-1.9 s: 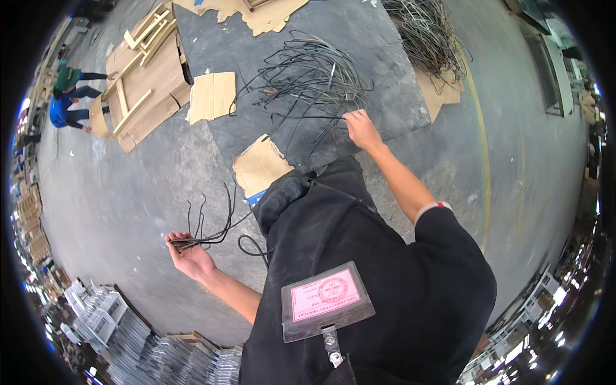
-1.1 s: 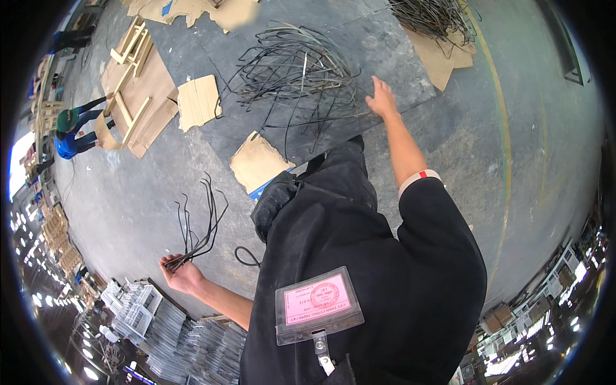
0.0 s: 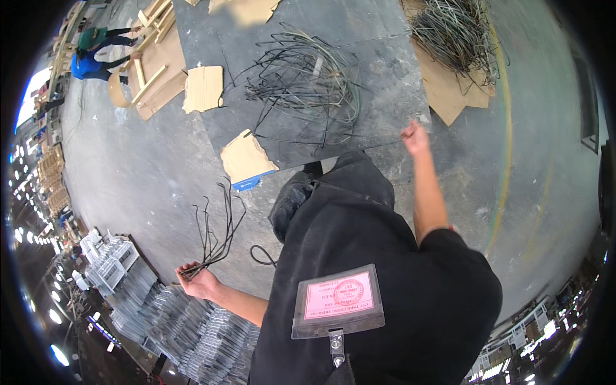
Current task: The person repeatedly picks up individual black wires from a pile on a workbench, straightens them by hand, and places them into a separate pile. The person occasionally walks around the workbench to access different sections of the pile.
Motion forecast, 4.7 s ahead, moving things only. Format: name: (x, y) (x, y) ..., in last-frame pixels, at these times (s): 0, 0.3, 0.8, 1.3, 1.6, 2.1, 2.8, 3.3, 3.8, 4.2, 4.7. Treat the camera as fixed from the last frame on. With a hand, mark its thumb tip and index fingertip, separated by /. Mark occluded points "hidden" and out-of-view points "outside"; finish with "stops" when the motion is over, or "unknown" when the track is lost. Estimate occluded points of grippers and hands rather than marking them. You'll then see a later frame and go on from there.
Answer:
bundle of bent black wires: (214, 248) (214, 244) (224, 240) (222, 243) (217, 241) (193, 233) (198, 217) (203, 216) (195, 214) (196, 214) (188, 215)
thin bent black wire: (366, 146) (364, 143) (341, 109) (341, 128) (339, 141) (271, 158) (178, 173) hidden hidden hidden hidden
curved black wire: hidden hidden hidden hidden hidden hidden hidden hidden (326, 103) (324, 60) (163, 113)
left hand: (176, 275)/(178, 270) (174, 267)/(175, 263) (184, 262)/(185, 258) (182, 263)/(183, 258) (177, 260)/(179, 255) (174, 237)/(177, 230) (191, 216)/(193, 210) (177, 216)/(180, 209) (173, 222)/(175, 214) (173, 219)/(176, 212) (169, 222)/(173, 217)
right hand: (410, 117)/(408, 118) (403, 130)/(404, 128) (363, 108)/(366, 104) (374, 129)/(370, 125) (363, 136)/(357, 133) (286, 161)/(283, 159) (176, 175)/(178, 180) (333, 111)/(341, 112) (333, 110)/(333, 114) (331, 75)/(337, 75) (179, 111)/(185, 102)

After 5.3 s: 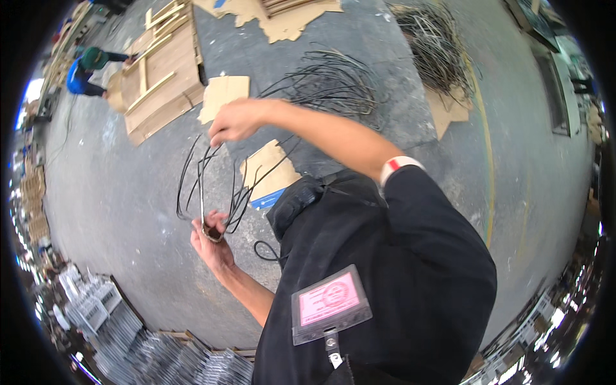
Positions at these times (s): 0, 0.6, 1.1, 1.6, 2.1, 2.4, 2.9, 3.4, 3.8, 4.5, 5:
bundle of bent black wires: (219, 214) (243, 225) (237, 245) (246, 257) (245, 251) (232, 241) (216, 234) (224, 243) (225, 246) (229, 244) (218, 239)
gray-green bent wire: hidden hidden (384, 90) (373, 105) (382, 120) (388, 124) (389, 156) (366, 154) (355, 117) (381, 67) (312, 88)
left hand: (193, 220)/(208, 220) (209, 231)/(215, 227) (199, 273)/(203, 271) (206, 289)/(210, 286) (199, 284)/(207, 281) (183, 264)/(190, 262) (178, 251)/(183, 249) (191, 259)/(195, 258) (196, 261)/(199, 259) (201, 259)/(206, 257) (193, 250)/(195, 244)
right hand: (216, 146)/(218, 145) (378, 86)/(388, 80) (401, 88)/(400, 91) (373, 125)/(373, 118) (381, 131)/(375, 136) (386, 137)/(380, 140) (376, 166)/(373, 164) (375, 147)/(365, 152) (365, 101)/(343, 106) (404, 67)/(404, 69) (321, 84)/(320, 80)

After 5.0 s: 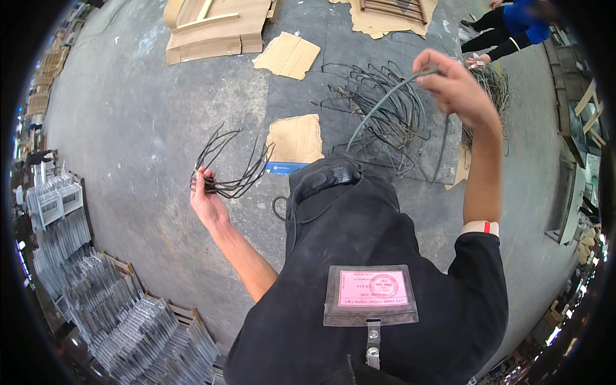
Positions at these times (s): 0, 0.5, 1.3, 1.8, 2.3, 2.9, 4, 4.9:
bundle of bent black wires: (226, 176) (232, 176) (233, 179) (225, 167) (243, 192) (251, 211) (269, 214) (301, 187)
gray-green bent wire: (419, 75) (377, 41) (371, 55) (212, 156) hidden hidden hidden hidden
bent dark wire: hidden hidden hidden hidden hidden (394, 128) (434, 146) (316, 112)
left hand: (195, 175)/(200, 170) (191, 178)/(199, 167) (201, 178)/(207, 170) (194, 180)/(212, 168) (195, 187)/(207, 190) (190, 224)/(205, 224) (214, 240)/(225, 238) (250, 189)/(264, 188)
right hand: (421, 77)/(421, 75) (387, 32)/(381, 25) (384, 41)/(388, 33) (219, 185)/(203, 166) (366, 134)/(366, 130) (392, 139)/(389, 142) (438, 158)/(433, 160) (322, 122)/(317, 115)

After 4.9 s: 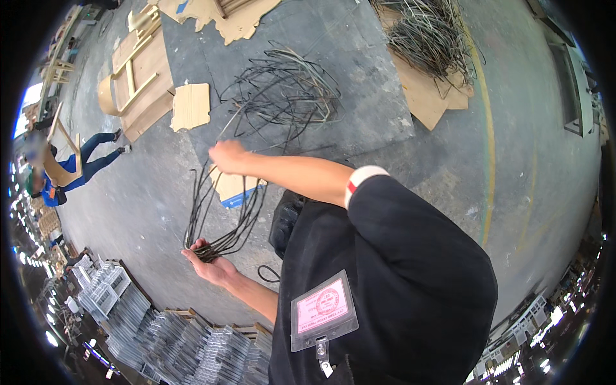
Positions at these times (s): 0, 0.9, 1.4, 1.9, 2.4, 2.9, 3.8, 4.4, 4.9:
bundle of bent black wires: (219, 231) (218, 217) (229, 224) (234, 222) (237, 227) (226, 225) (219, 209) (224, 229) (224, 241)
bent dark wire: hidden hidden (284, 115) (328, 78) (369, 56) (267, 75) (189, 194) hidden hidden
folded gray wire: hidden hidden hidden hidden hidden hidden hidden (317, 27) (276, 92)
left hand: (182, 254)/(193, 246) (189, 235)/(196, 226) (193, 232)/(200, 226) (208, 234)/(213, 228) (212, 241)/(215, 236) (199, 247)/(201, 241) (189, 217)/(199, 212) (185, 268)/(191, 268) (188, 276)/(194, 277)
right hand: (222, 164)/(217, 159) (354, 46)/(361, 26) (291, 132)/(287, 127) (316, 42)/(317, 47) (399, 20)/(396, 15) (276, 108)/(254, 116) (191, 184)/(182, 193) (268, 56)/(267, 52) outside

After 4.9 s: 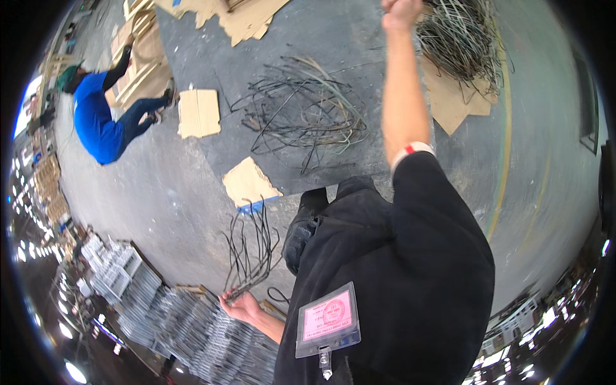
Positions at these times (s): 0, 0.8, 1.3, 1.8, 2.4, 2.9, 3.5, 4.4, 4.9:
bundle of bent black wires: (248, 262) (242, 264) (251, 268) (263, 273) (267, 269) (263, 276) (260, 279) (265, 274) (269, 275)
folded gray wire: (302, 136) (243, 273) (259, 272) hidden hidden hidden hidden hidden hidden
gray-green bent wire: hidden hidden hidden hidden (329, 170) (414, 142) (332, 153) (261, 283) hidden
hooked black wire: hidden hidden hidden hidden (308, 171) (308, 171) (308, 171) (308, 171) (322, 157)
left hand: (218, 296)/(223, 297) (208, 291)/(219, 269) (225, 308)/(231, 293) (240, 306)/(242, 300) (243, 305)/(246, 298) (241, 301)/(245, 297) (237, 303)/(241, 294) (247, 302)/(251, 295) (245, 302)/(250, 299)
right hand: outside (278, 248)/(273, 247) (282, 230)/(273, 236) (362, 129)/(361, 131) (329, 131)/(331, 145) (441, 98)/(431, 99) (314, 127)/(332, 129) (270, 278)/(267, 274) (329, 172)/(328, 167)

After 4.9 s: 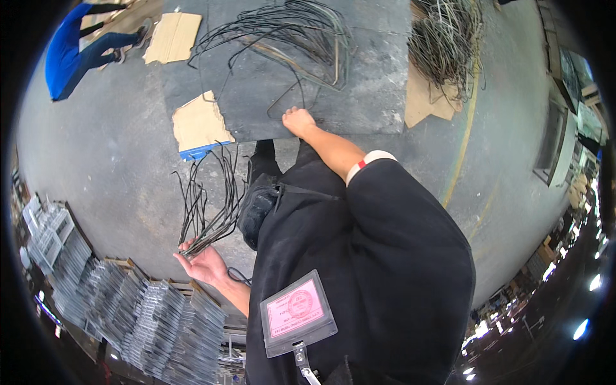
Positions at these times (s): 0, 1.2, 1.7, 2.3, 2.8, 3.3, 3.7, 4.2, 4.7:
bundle of bent black wires: (207, 219) (207, 206) (209, 206) (209, 199) (210, 201) (207, 199) (210, 196) (197, 184) (170, 161)
hooked black wire: (287, 104) (244, 44) outside hidden hidden hidden hidden hidden hidden
long curved black wire: hidden hidden hidden (269, 60) (268, 57) (333, 58) (245, 100) (181, 118) (303, 69)
left hand: (174, 254)/(181, 248) (178, 233)/(191, 238) (179, 237)/(191, 242) (177, 231)/(189, 237) (179, 236)/(192, 240) (174, 235)/(186, 227) (179, 224)/(188, 217) (168, 194)/(175, 191) (151, 153)/(157, 152)
right hand: (290, 122)/(290, 118) (254, 29)/(259, 18) outside (309, 75)/(326, 57) (268, 84)/(271, 83) (341, 67)/(333, 70) (283, 98)/(274, 107) (238, 126)/(222, 142) (306, 99)/(314, 85)

